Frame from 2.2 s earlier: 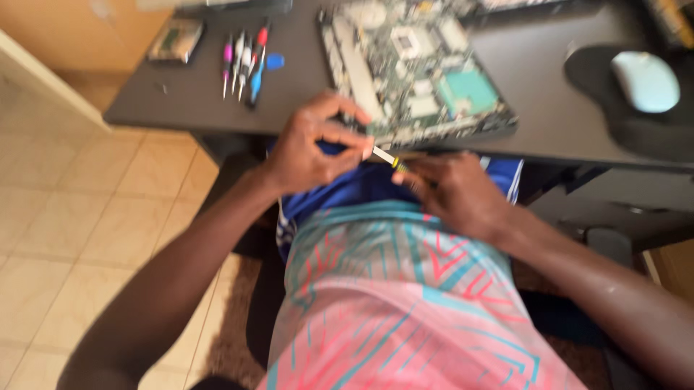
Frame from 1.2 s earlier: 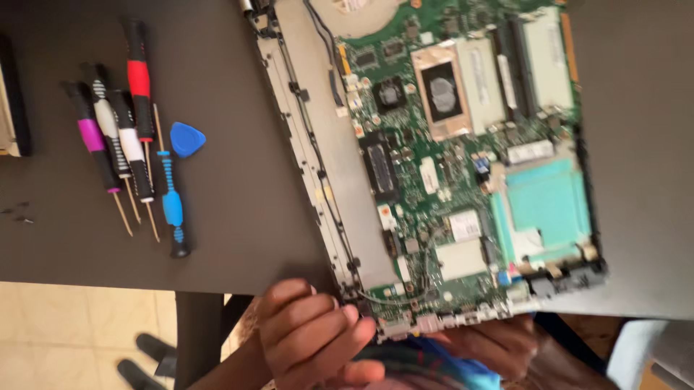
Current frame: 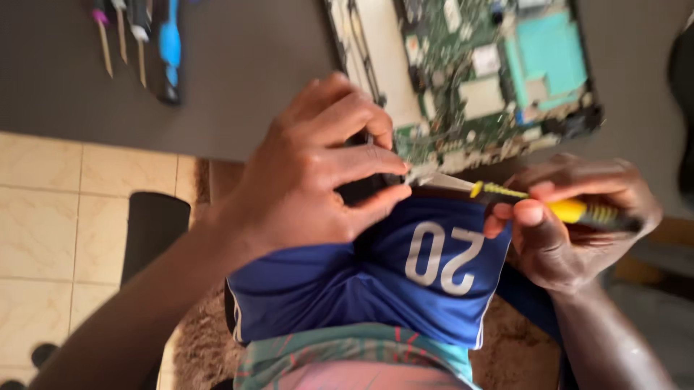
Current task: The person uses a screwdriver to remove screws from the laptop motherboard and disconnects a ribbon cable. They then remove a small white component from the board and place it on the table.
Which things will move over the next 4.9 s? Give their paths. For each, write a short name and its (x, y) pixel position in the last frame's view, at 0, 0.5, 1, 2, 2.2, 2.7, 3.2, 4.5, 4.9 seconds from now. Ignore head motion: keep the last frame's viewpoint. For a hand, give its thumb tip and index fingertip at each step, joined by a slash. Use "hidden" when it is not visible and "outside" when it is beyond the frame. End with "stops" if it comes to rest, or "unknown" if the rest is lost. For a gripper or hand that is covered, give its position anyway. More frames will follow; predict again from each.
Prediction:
yellow and black screwdriver: (531, 202) (501, 206) (470, 193) (445, 181) (473, 170) (460, 175) (456, 185) (491, 182) (487, 191)
opened laptop with green motherboard: (455, 27) (454, 37) outside outside outside outside outside outside outside
left hand: (400, 192)/(396, 172) (396, 184)/(402, 174) (386, 180)/(409, 166) (392, 172)/(404, 160) (391, 171)/(398, 154) (397, 174)/(405, 155) (398, 174)/(407, 152) (410, 164)/(420, 140) (408, 167)/(417, 146)
right hand: (544, 202)/(544, 183) (486, 206)/(492, 190) (480, 190)/(483, 168) (460, 188)/(467, 175) (477, 173)/(475, 161) (462, 172)/(481, 155) (455, 188)/(484, 162) (499, 198)/(509, 165) (493, 208)/(507, 177)

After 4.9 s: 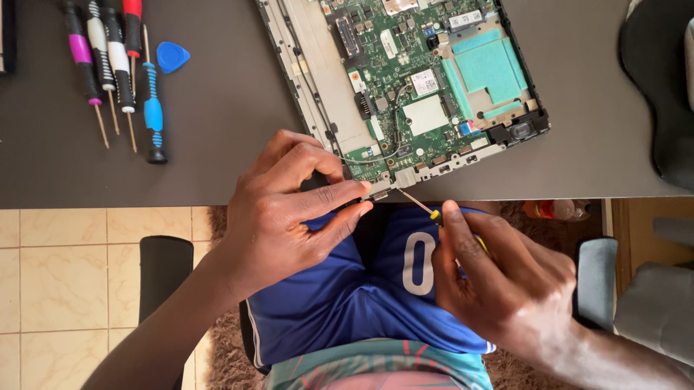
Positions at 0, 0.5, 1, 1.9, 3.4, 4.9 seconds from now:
yellow and black screwdriver: (438, 218) (436, 221) (443, 198) (445, 189) (567, 201) (435, 221)
long silver metal bracket: (436, 169) (436, 169) (436, 169) (436, 169) (436, 172) (390, 190)
left hand: (363, 206)/(364, 189) (365, 210)/(365, 193) (363, 208)/(361, 188) (385, 201)/(371, 187) (369, 204)/(366, 186) (375, 210)/(367, 191)
right hand: (449, 232)/(450, 204) (447, 240)/(450, 209) (475, 223)/(453, 186) (462, 198)/(464, 182) (486, 166)/(503, 134) (441, 215)/(403, 181)

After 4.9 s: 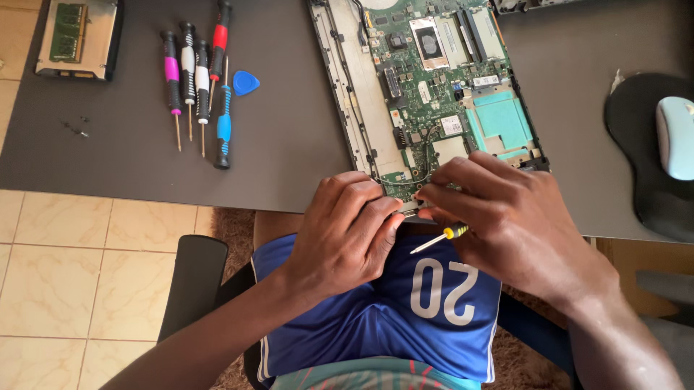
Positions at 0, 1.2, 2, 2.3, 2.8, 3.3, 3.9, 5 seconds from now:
yellow and black screwdriver: (451, 233) (456, 257) (458, 252) (469, 247) (469, 246) (439, 251) (434, 249) hidden
opened laptop with green motherboard: (425, 91) (415, 96) (415, 101) (418, 99) (416, 105) (413, 108) (412, 105) (432, 130)
left hand: (402, 219)/(397, 202) (386, 227)/(383, 208) (381, 230)/(388, 210) (387, 230)/(391, 213) (383, 235)/(391, 219) (390, 237)/(381, 220) (387, 235)/(383, 212) (382, 241)/(385, 232)
right hand: (455, 229)/(426, 196) (438, 235)/(424, 209) (460, 247)/(423, 212) (453, 239)/(423, 214) (466, 239)/(426, 217) (433, 241)/(410, 221) (458, 241)/(404, 222) (438, 262)/(442, 246)

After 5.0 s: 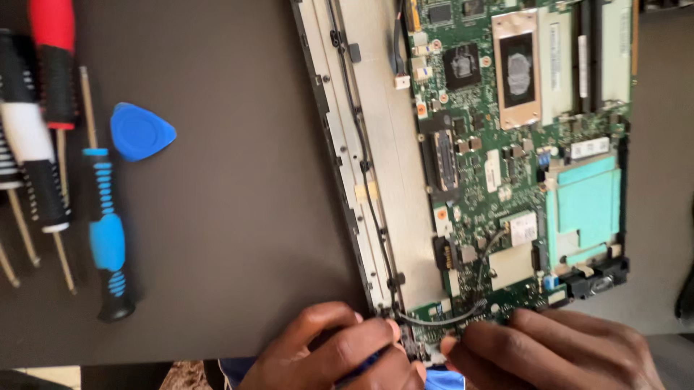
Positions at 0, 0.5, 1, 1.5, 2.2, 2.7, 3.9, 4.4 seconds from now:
yellow and black screwdriver: hidden hidden hidden hidden hidden outside (449, 338) (466, 325)
opened laptop with green motherboard: (483, 157) (486, 172) (489, 185) (497, 193) (488, 186) (492, 234) (554, 330) (565, 323)
left hand: (396, 364)/(405, 367) (389, 367)/(406, 364) (376, 373)/(400, 368) (380, 373)/(398, 370) (382, 389)/(402, 380) (403, 364)/(405, 364) (411, 361)/outside (417, 359)/(437, 386)
right hand: (458, 360)/(466, 337) (464, 385)/(466, 361) outside/(463, 366) outside/(458, 365) outside/(469, 376) outside (448, 360)/(423, 333) (457, 344)/(445, 319)

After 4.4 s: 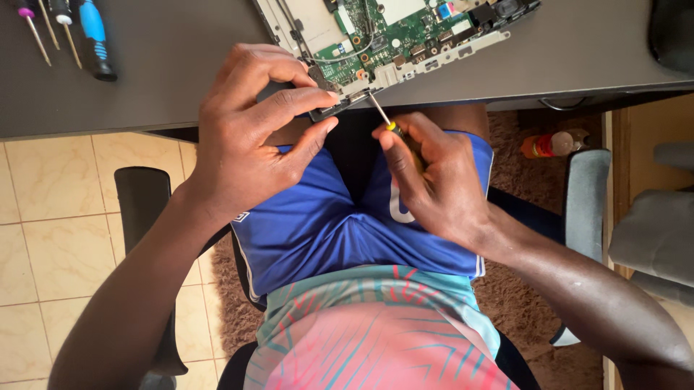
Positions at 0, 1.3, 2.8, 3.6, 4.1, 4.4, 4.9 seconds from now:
yellow and black screwdriver: (395, 130) (417, 120) (521, 71) (495, 83) (502, 70) (503, 68) (520, 77)
opened laptop with green motherboard: (393, 16) (395, 23) outside outside outside outside outside
long silver metal bracket: (432, 63) (432, 63) (430, 73) (419, 78) (416, 79) (415, 78) (424, 77)
left hand: (330, 123)/(324, 104) (338, 115)/(330, 94) (348, 118)/(342, 81) (347, 112)/(336, 83) stops
right hand: (386, 140)/(383, 138) (393, 119)/(436, 138) (454, 81)/(480, 34) (443, 83)/(437, 87) (435, 77)/(439, 68) (431, 74)/(435, 74) (433, 76)/(446, 69)

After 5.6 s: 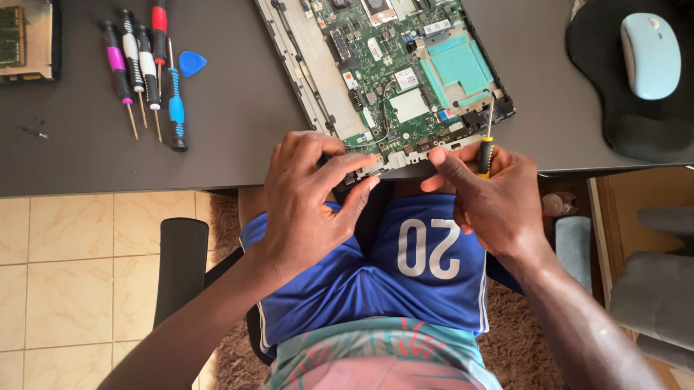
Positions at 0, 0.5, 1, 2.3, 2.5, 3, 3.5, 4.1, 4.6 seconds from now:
yellow and black screwdriver: (486, 152) (466, 154) (455, 159) (448, 195) (448, 199) (438, 205) (474, 210) (521, 167) (547, 174)
opened laptop with green motherboard: (378, 52) (378, 50) (381, 50) (369, 54) (370, 56) (364, 50) (375, 40) (379, 42) (391, 53)
long silver metal bracket: (425, 154) (420, 149) (422, 147) (407, 115) (407, 111) (410, 109) (430, 129) stops
left hand: (375, 182)/(372, 158) (372, 181)/(376, 160) (373, 182)/(384, 155) (365, 183)/(368, 157) (365, 179)/(368, 154) (366, 176)/(367, 151) (369, 180)/(382, 154) (351, 173)/(298, 105) (328, 168)/(306, 107)
right hand: (437, 153)/(442, 169) (423, 150)/(436, 163) (425, 149)/(451, 167) (434, 163)/(443, 135) (438, 161)/(441, 134) (448, 174)/(438, 130) (461, 167)/(463, 136) (493, 141)/(520, 105) (513, 143)/(519, 138)

